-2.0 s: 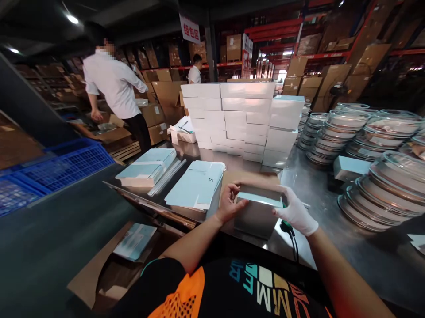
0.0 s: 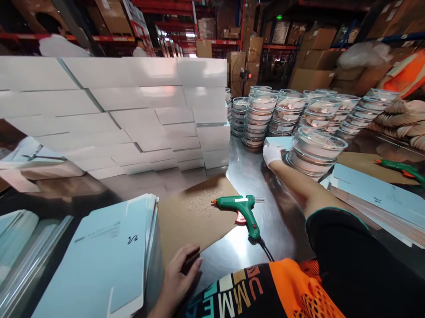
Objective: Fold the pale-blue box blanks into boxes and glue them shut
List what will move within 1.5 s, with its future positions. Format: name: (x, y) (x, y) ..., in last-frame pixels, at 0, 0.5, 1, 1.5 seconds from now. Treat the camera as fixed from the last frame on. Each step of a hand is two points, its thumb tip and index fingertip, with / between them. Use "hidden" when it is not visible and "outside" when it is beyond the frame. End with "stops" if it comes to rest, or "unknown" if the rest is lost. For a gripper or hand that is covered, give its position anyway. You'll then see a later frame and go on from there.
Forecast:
pale-blue box: (281, 146) (256, 163) (263, 191) (270, 181)
left hand: (198, 258)/(200, 248) (199, 249)/(198, 243) (200, 238)/(196, 229) (201, 233)/(199, 227)
right hand: (269, 150)/(268, 144) (249, 173)/(242, 168) (264, 200)/(250, 195) (267, 184)/(254, 177)

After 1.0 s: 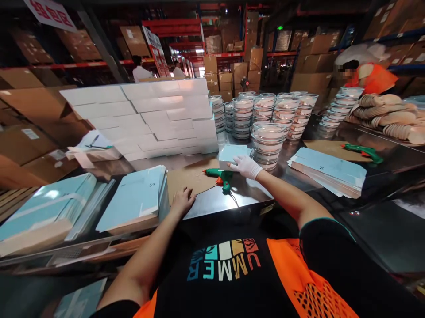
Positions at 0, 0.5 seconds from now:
right hand: (237, 166)/(228, 164) (240, 156)/(233, 153)

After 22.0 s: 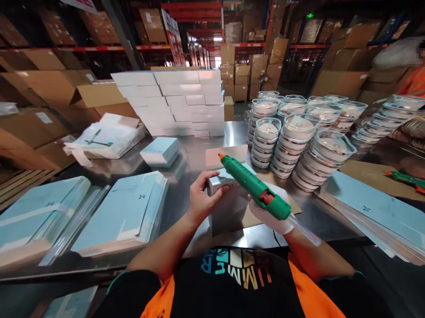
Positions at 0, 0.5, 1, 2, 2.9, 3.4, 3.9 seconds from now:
pale-blue box: (227, 198) (229, 199) (239, 204) hidden (238, 205) (232, 206) (222, 196)
green hot glue gun: (256, 187) (274, 180) (263, 189) (263, 189) (263, 189) (263, 189) (275, 176)
round clear-lidded container: (300, 126) (300, 126) (300, 126) (300, 131) (237, 195) hidden hidden
right hand: (251, 194)/(252, 197) (265, 182)/(263, 189) (256, 176)/(250, 167) (293, 133)/(298, 126) (257, 214)/(257, 183) (252, 190)/(253, 179) (270, 194)/(277, 183)

